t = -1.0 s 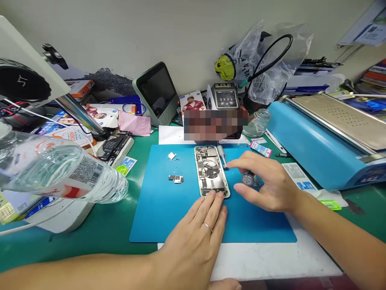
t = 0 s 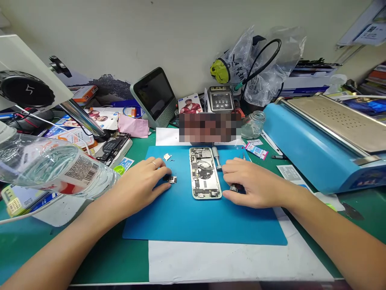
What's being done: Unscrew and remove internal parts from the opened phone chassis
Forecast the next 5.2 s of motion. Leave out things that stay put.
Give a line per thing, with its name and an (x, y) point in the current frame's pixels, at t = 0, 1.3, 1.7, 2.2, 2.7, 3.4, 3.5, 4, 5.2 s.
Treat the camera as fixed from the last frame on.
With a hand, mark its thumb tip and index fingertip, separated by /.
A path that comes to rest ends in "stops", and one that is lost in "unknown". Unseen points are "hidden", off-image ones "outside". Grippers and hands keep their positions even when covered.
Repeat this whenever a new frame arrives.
gray precision screwdriver with black tip: (236, 188) (247, 179) (244, 178) (245, 178) (248, 178) (247, 177) stops
small black and silver phone module: (171, 180) (210, 193) (211, 193) (210, 190) (206, 189) hidden hidden hidden hidden
left hand: (172, 180)/(172, 176) (216, 192)/(212, 191) (218, 193)/(219, 193) (217, 204)/(222, 188) (211, 204)/(216, 190) (209, 210)/(216, 194) (209, 208)/(216, 194) (210, 211)/(222, 193) (210, 214)/(221, 196)
right hand: (223, 192)/(241, 192) (225, 181)/(241, 186) (223, 182)/(239, 186) (224, 184)/(238, 186) (228, 169)/(237, 175) (229, 160)/(236, 168) (230, 158)/(238, 166) (235, 151)/(240, 160) (238, 154)/(239, 160)

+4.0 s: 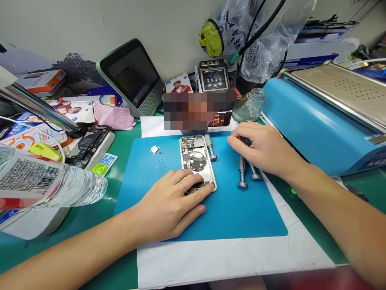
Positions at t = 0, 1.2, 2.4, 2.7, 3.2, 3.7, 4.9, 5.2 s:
gray precision screwdriver with black tip: (242, 168) (242, 168) (241, 167) (234, 164) (223, 158) (223, 158) (216, 147) (216, 147)
gray precision screwdriver with red ring: (253, 169) (253, 169) (253, 169) (246, 166) (237, 161) (240, 164) (230, 165) (214, 158)
right hand: (229, 136)/(235, 146) (233, 140)/(235, 147) (234, 149)/(242, 151) (233, 145)/(241, 150) (230, 143)/(234, 147) (228, 153)/(234, 155) (232, 151)/(233, 158) (228, 160)/(216, 153)

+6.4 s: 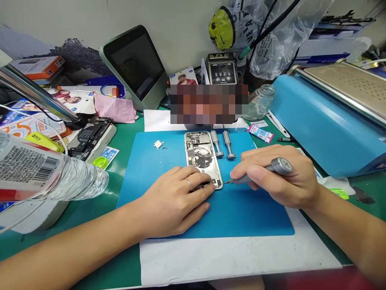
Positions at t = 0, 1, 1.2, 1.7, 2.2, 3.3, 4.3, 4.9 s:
gray precision screwdriver with red ring: (261, 172) (250, 172) (250, 170) (251, 172) (249, 171) (250, 172) (260, 169) (241, 174)
left hand: (209, 204)/(218, 188) (209, 204)/(218, 188) (209, 205)/(218, 189) (209, 205)/(218, 188) (208, 204)/(217, 189) (208, 204)/(216, 188) (207, 195)/(211, 181) (204, 184)/(205, 187)
right hand: (245, 166)/(233, 180) (236, 167)/(231, 184) (233, 165)/(229, 181) (235, 169)/(226, 182) (234, 167)/(225, 180) (234, 167)/(227, 182) (247, 162)/(232, 169) (237, 180)/(227, 159)

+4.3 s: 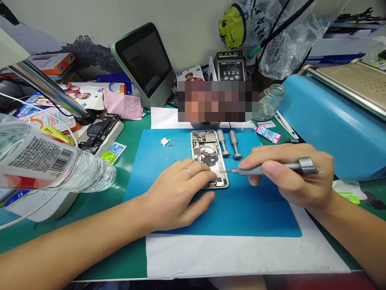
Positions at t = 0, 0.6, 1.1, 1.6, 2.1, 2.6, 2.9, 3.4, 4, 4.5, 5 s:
gray precision screwdriver with red ring: (271, 168) (252, 172) (246, 161) (252, 156) (254, 150) (252, 152) (255, 154) (251, 163) (248, 163) (255, 152) (260, 147)
left hand: (214, 193)/(219, 180) (212, 182)/(212, 185) (212, 177)/(212, 183) (217, 184)/(213, 174) (212, 175)/(213, 175) (210, 174)/(213, 176) (209, 178)/(211, 182) (208, 179)/(210, 185) (209, 179)/(210, 182) (212, 192)/(213, 188) (214, 208)/(224, 184)
right hand: (258, 161)/(242, 167) (248, 178)/(238, 158) (239, 174)/(259, 132) (242, 166)/(270, 124) (245, 157)/(271, 120) (244, 160)/(270, 122) (247, 162)/(276, 123) (241, 173)/(271, 138) (238, 171)/(265, 139) (244, 161)/(271, 124) (251, 155)/(283, 116)

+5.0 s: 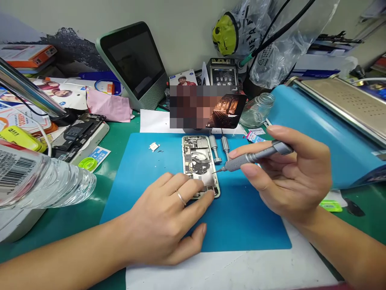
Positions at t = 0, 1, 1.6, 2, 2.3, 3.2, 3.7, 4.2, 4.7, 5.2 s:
gray precision screwdriver with red ring: (253, 157) (251, 172) (244, 176) (242, 174) (242, 177) (240, 176) stops
right hand: (243, 164)/(279, 126) (241, 181)/(252, 149) (239, 184)/(242, 157) (240, 185)/(243, 154) (247, 182)/(245, 155) (243, 182)/(238, 154) (238, 185)/(236, 156) (237, 185)/(232, 161) stops

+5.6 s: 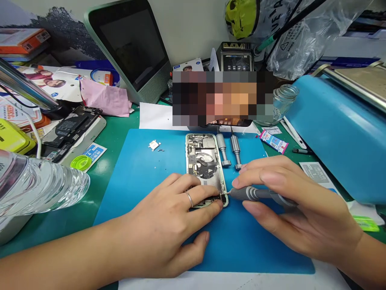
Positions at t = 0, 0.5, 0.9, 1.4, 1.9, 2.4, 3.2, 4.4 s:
gray precision screwdriver with red ring: (257, 194) (257, 194) (257, 193) (258, 197) (260, 197) (256, 189) (270, 191) (251, 187)
right hand: (249, 195)/(254, 178) (244, 194)/(249, 176) (254, 197)/(259, 171) (250, 198)/(255, 176) (255, 196)/(265, 168) (257, 195)/(271, 178) (251, 194)/(291, 168) (242, 196)/(274, 173)

